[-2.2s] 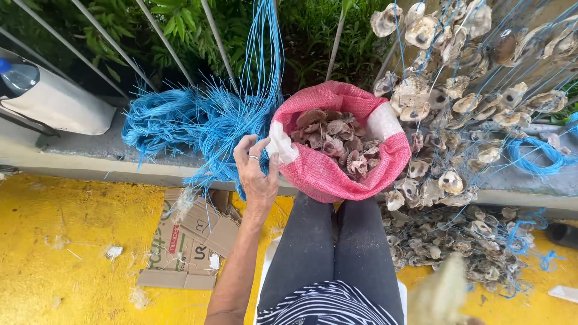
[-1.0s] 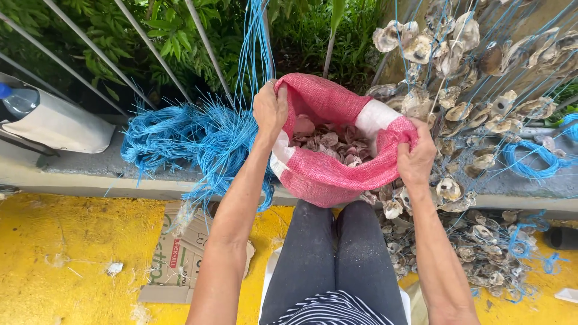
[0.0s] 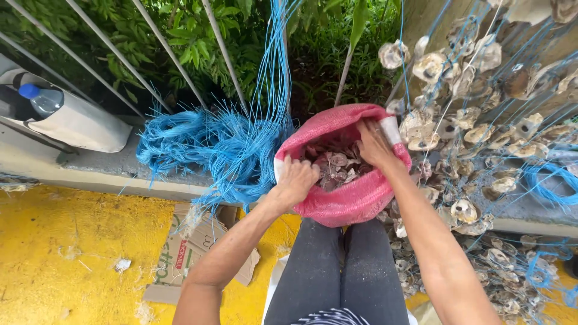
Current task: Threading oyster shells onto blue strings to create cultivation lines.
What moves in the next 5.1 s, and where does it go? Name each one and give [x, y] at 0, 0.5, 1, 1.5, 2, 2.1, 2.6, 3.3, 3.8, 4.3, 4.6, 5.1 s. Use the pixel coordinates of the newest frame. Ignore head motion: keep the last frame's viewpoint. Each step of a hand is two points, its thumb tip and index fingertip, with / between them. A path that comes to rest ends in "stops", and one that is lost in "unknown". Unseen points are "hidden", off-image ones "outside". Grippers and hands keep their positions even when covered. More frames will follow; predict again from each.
pink woven sack of oyster shells: [341, 165] [342, 163] [349, 173] [353, 175] [349, 169] [347, 169] [350, 165] [340, 175] [335, 180] [348, 181] stops
long white oyster shell: hidden hidden hidden hidden hidden hidden hidden hidden hidden [356, 164] [349, 178] hidden
left hand: [307, 192]/[311, 171] [321, 133]/[329, 101] [330, 135]/[332, 92] [338, 120]/[345, 124] [323, 121]/[309, 109] [327, 117]/[325, 99] [313, 127]/[318, 124] [317, 185]/[309, 166] [298, 164]/[303, 145] [319, 169]/[319, 165] [316, 163]/[322, 160] [324, 156]/[325, 152]
right hand: [358, 142]/[359, 117] [330, 178]/[328, 147] [362, 161]/[363, 147] [358, 165]/[377, 137] [361, 150]/[368, 133] [365, 145]/[367, 137] [364, 154]/[367, 137] [339, 214]/[330, 192] [344, 197]/[331, 184] [371, 158]/[368, 148] [357, 175]/[357, 170] [386, 139]/[392, 120]

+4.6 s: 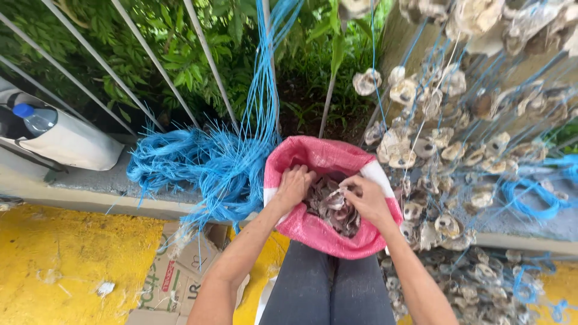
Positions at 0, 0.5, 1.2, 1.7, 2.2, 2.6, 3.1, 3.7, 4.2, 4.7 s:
single blue string: hidden hidden hidden hidden hidden hidden outside outside [426, 136] [476, 247]
left hand: [305, 181]/[311, 178] [312, 173]/[313, 170] [315, 187]/[315, 183] [314, 116]/[315, 111] outside outside outside outside [277, 82]/[276, 87] [263, 103]/[252, 79]
right hand: [344, 191]/[344, 187] [369, 156]/[374, 139] [442, 143]/[437, 131] [386, 150]/[388, 123] [357, 129]/[349, 116] [357, 53]/[345, 39] outside outside [436, 139]/[420, 143] [489, 251]/[478, 253]

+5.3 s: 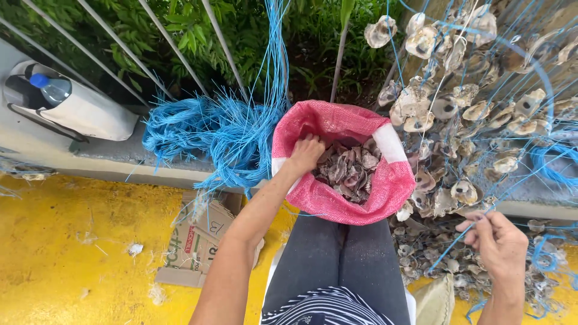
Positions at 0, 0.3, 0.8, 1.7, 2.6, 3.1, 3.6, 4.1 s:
single blue string: [483, 215] [457, 196] [434, 184] [423, 177] [397, 182] [385, 172] [404, 167] [396, 168]
small pale oyster shell: hidden [328, 147] [333, 146] [349, 153] [356, 154] [356, 157] hidden hidden
left hand: [316, 155]/[318, 149] [331, 152]/[335, 146] [333, 141]/[343, 136] [348, 150]/[345, 140] [357, 156]/[347, 139] [355, 159]/[354, 143] [327, 158]/[329, 153] [333, 154]/[333, 152]
right hand: [479, 218]/[469, 217] [459, 194]/[450, 187] [437, 181]/[425, 175] [425, 173]/[414, 168] [392, 177]/[387, 167] [375, 166]/[371, 157] [399, 163]/[393, 158] [391, 165]/[383, 159]

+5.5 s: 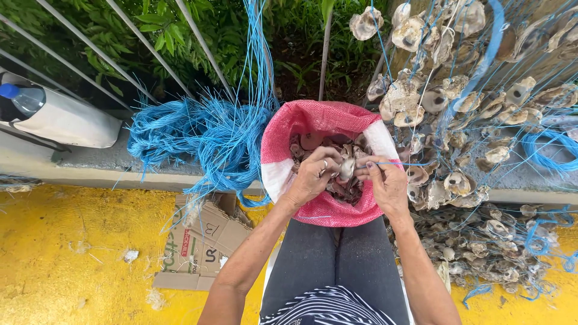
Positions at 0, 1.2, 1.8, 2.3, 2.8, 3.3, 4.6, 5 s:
single blue string: [375, 162] [392, 171] [390, 173] [377, 170] [367, 170] stops
large gray oyster shell: [346, 169] [333, 174] stops
left hand: [331, 168]/[338, 166] [320, 152]/[314, 149] [302, 152]/[304, 150] [305, 139]/[300, 127] [301, 133]/[299, 123] [311, 143]/[309, 132] [285, 142]/[302, 141] [315, 133]/[323, 131]
right hand: [371, 162]/[362, 160] [390, 166]/[385, 159] [389, 171]/[387, 159] [374, 172]/[369, 167] [363, 170]/[358, 167] stops

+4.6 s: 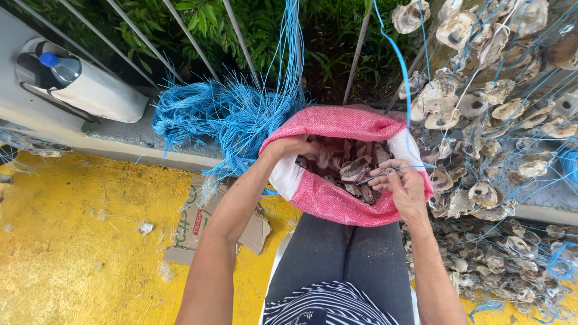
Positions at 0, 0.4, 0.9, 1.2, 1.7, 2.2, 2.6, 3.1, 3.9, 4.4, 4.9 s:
left hand: [308, 133]/[326, 133] [340, 125]/[349, 124] [332, 180]/[328, 157] [327, 149]/[333, 154] [321, 131]/[323, 149] [326, 139]/[321, 140] [321, 179]/[319, 171] [323, 156]/[325, 148] [314, 172]/[317, 149] [313, 145]/[315, 146] [326, 145]/[326, 135]

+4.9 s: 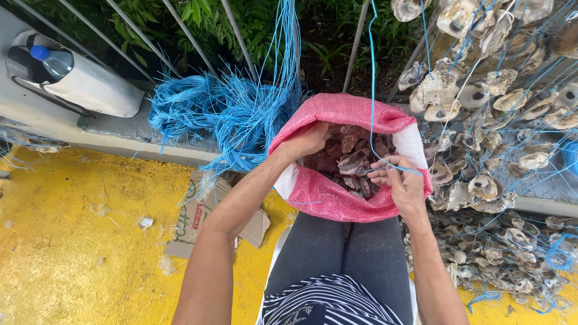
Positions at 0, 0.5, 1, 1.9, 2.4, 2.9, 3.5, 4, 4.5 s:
single blue string: [390, 166] [388, 167] [393, 167] [399, 165] [399, 166] [399, 166] [404, 165] [421, 173] [428, 174]
left hand: [326, 136]/[326, 126] [310, 147]/[315, 142] [332, 132]/[334, 125] [345, 188]/[334, 176] [335, 174]/[333, 171] [322, 139]/[338, 135] [355, 180]/[373, 157] [316, 156]/[317, 154] [371, 175]/[378, 175]
right hand: [390, 164]/[381, 162] [388, 166]/[379, 164] [392, 165]/[383, 163] [397, 163]/[388, 161] [399, 164]/[391, 161] [397, 163]/[387, 162] [403, 163]/[396, 160] [421, 162]/[411, 160] [429, 163]/[418, 160]

